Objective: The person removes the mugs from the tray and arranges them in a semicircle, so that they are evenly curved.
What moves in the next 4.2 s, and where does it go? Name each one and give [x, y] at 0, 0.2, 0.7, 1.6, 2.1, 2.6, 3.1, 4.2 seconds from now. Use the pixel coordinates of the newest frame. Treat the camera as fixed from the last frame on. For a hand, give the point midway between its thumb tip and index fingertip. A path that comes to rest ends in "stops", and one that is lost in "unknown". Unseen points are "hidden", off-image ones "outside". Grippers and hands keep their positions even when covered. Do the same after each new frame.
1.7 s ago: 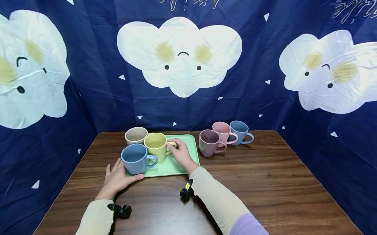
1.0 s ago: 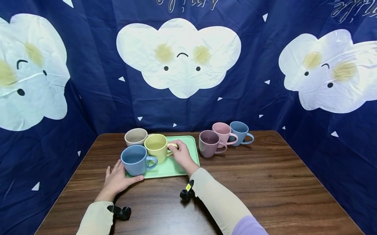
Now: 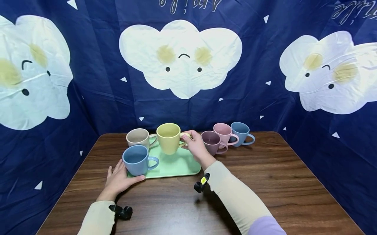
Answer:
yellow mug: [168, 138] [173, 134] [185, 127] [211, 119] [223, 117] [234, 114] [245, 113] [260, 117]
right hand: [177, 135] [182, 132] [194, 125] [221, 118] [234, 116] [246, 114] [258, 114] [272, 120]

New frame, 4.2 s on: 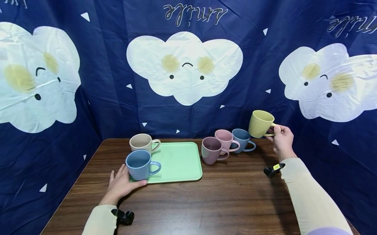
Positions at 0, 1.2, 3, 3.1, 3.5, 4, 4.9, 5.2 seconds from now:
yellow mug: [260, 123] [264, 135] [260, 142] stops
right hand: [273, 126] [274, 139] [269, 146] [269, 146] [268, 146] [267, 146] [272, 142] [272, 131]

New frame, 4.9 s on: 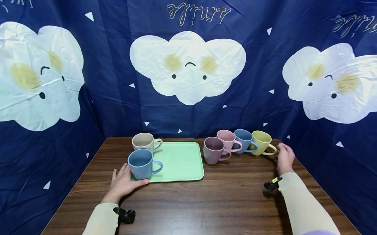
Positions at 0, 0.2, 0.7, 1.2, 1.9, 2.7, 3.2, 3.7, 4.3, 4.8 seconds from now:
right hand: [275, 143] [275, 132] [250, 117] [248, 125] [241, 141] [242, 135] [256, 133] [257, 134] [255, 138] [254, 139]

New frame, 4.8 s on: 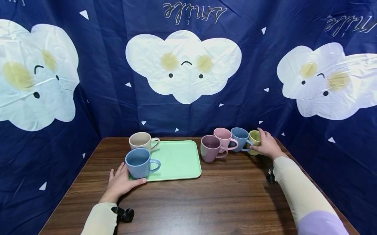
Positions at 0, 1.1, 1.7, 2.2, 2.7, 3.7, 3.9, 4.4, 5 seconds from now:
blue mug: [138, 163] [138, 163] [138, 163] [139, 163] [138, 164] [147, 160] [155, 158] [178, 153] [199, 148]
right hand: [250, 136] [171, 134] [148, 160] [146, 161] [146, 163] [155, 159] [163, 158] [185, 154] [207, 148]

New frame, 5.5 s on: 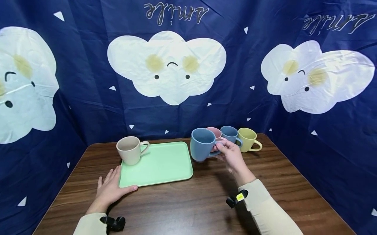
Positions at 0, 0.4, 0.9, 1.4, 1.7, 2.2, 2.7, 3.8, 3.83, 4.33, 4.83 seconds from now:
blue mug: [202, 145] [212, 140] [226, 136] [245, 131] [253, 129] [263, 127] [268, 127] [271, 135] [271, 135] [269, 139] [266, 142]
right hand: [212, 145] [223, 141] [237, 137] [255, 133] [262, 131] [273, 130] [278, 130] [279, 139] [278, 139] [275, 142] [272, 146]

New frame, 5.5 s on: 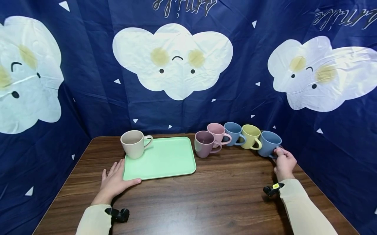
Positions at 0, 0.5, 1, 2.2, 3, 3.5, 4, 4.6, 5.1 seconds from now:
right hand: [274, 148] [273, 149] [274, 149] [217, 124] [193, 135] [194, 137] [196, 139] [197, 141] [199, 141]

